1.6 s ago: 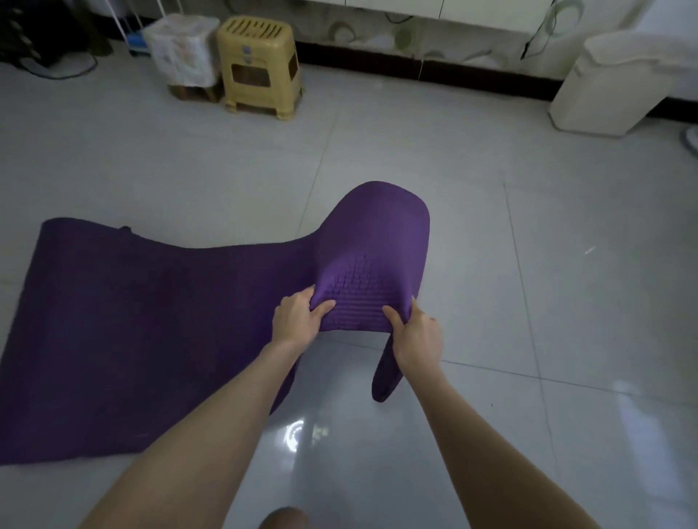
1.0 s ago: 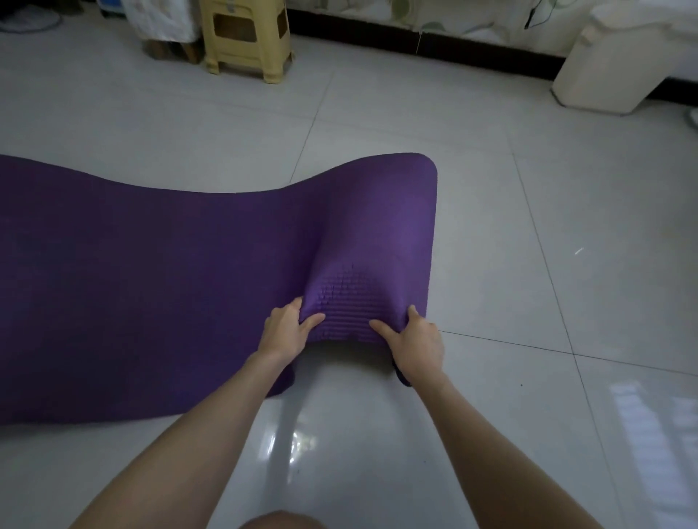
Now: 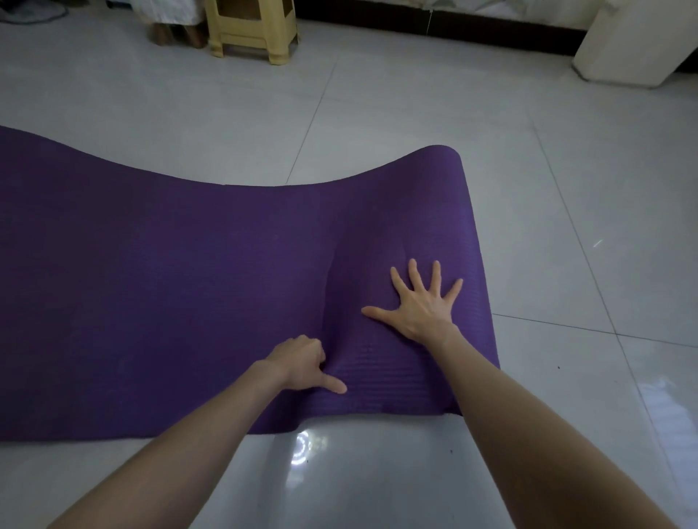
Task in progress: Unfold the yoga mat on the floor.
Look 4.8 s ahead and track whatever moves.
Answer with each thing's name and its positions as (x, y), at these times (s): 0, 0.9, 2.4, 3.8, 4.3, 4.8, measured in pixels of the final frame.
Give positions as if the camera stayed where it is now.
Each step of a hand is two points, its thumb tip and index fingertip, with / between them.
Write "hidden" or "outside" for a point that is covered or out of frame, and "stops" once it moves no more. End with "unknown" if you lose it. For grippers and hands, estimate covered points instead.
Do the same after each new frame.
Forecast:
purple yoga mat: (191, 300) (228, 307) (302, 348) (273, 286) (273, 286) (134, 291)
left hand: (345, 385)/(307, 375) (348, 379)/(338, 322) (344, 347)/(309, 304) (181, 331)/(155, 290) (72, 284)/(13, 262) outside
right hand: (363, 306)/(394, 263) (428, 315)/(473, 264) (451, 375)/(482, 337) (207, 304)/(208, 251) (94, 260)/(73, 214) (11, 248)/outside

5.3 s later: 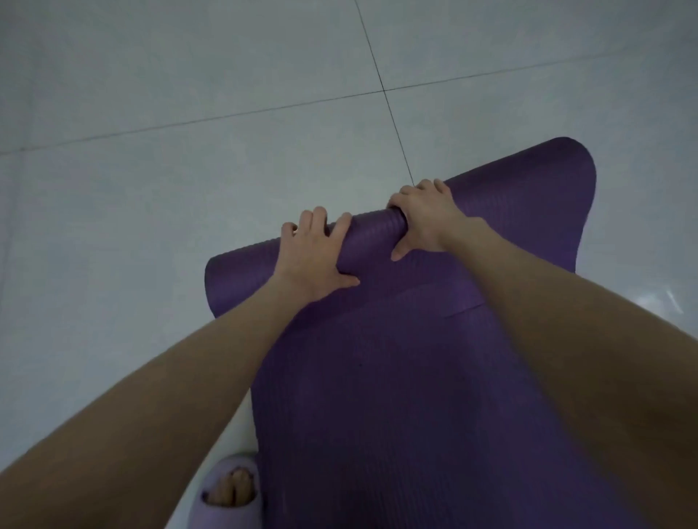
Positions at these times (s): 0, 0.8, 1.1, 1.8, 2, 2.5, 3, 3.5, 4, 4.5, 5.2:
purple yoga mat: (425, 420) (426, 406) (416, 384) (411, 366) (404, 356) (399, 349) (391, 322) (433, 387) stops
left hand: (361, 278)/(344, 215) (354, 230)/(307, 185) (350, 215)/(307, 193) (346, 192)/(300, 165) (343, 188)/(298, 145) (328, 198)/(298, 143) (334, 213)/(317, 162) (347, 207)/(329, 159) (356, 198)/(338, 150) (358, 198)/(339, 155) (386, 298)/(390, 239)
right hand: (387, 257)/(389, 206) (381, 227)/(404, 177) (377, 227)/(387, 170) (379, 208)/(398, 144) (377, 195)/(387, 130) (370, 199)/(386, 138) (363, 207)/(373, 150) (366, 205)/(387, 151) (376, 196)/(396, 143) (379, 194)/(400, 143) (412, 286)/(448, 248)

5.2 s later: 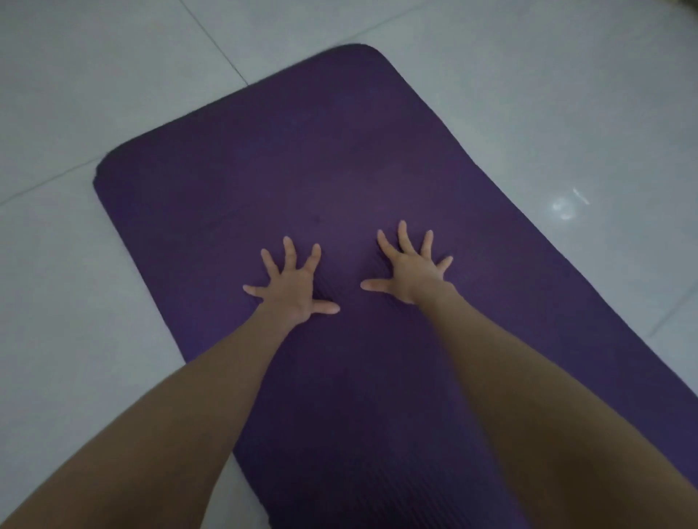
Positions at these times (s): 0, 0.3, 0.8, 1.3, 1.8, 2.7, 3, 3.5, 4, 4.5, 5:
left hand: (338, 308)/(317, 242) (397, 404)/(392, 319) (470, 511)/(483, 412) outside outside outside outside outside outside outside outside
right hand: (359, 282)/(380, 228) (436, 406)/(481, 341) (514, 521)/(569, 447) outside outside outside outside outside outside outside outside

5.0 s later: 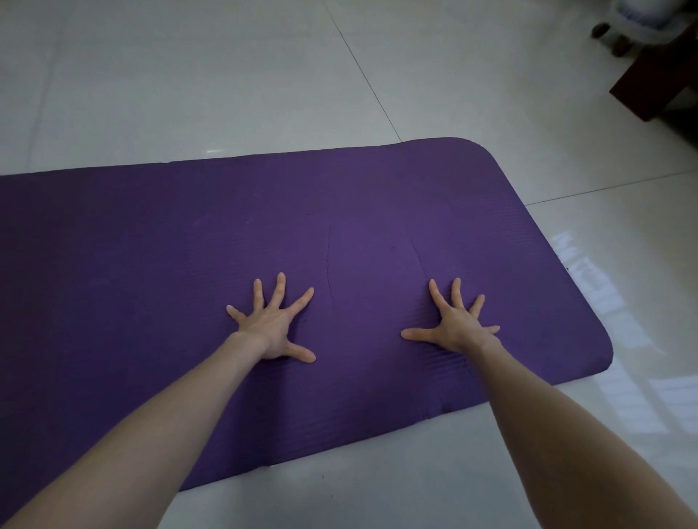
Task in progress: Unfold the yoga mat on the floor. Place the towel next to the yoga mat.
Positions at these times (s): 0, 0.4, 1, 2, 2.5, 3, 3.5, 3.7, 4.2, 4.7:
left hand: (316, 360)/(311, 287) (316, 359)/(312, 285) (330, 291)/(309, 249) unknown
right hand: (399, 333)/(429, 279) (399, 331)/(430, 277) (420, 292)/(448, 251) unknown

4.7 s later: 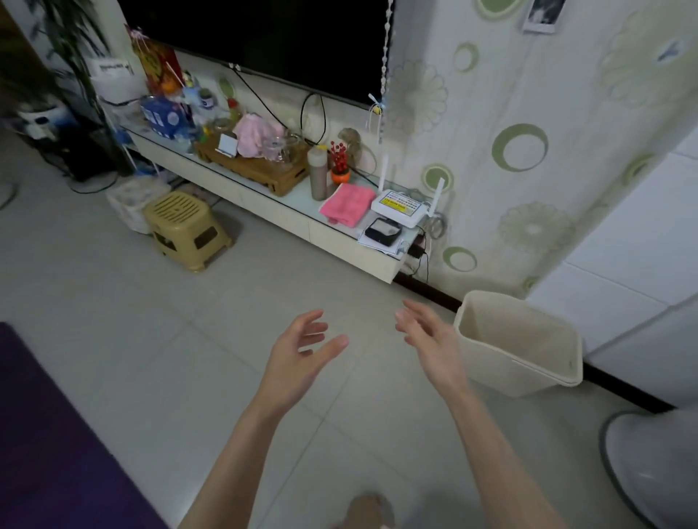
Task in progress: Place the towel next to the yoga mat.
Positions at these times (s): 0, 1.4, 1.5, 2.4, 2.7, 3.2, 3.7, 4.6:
folded pink towel: (348, 204) (348, 204) (348, 204) (343, 191) (338, 204) (291, 307) (197, 474) outside
left hand: (346, 337)/(327, 309) (332, 165)/(326, 175) (333, 182)/(327, 186) (338, 180)/(336, 185) (331, 192)/(331, 193) (289, 293)/(290, 294) (201, 456)/(207, 459) outside
right hand: (395, 310)/(398, 299) (343, 179)/(351, 186) (345, 185)/(355, 191) (353, 184)/(355, 191) (350, 200)/(351, 204) (301, 314)/(300, 314) (191, 505)/(195, 501) outside

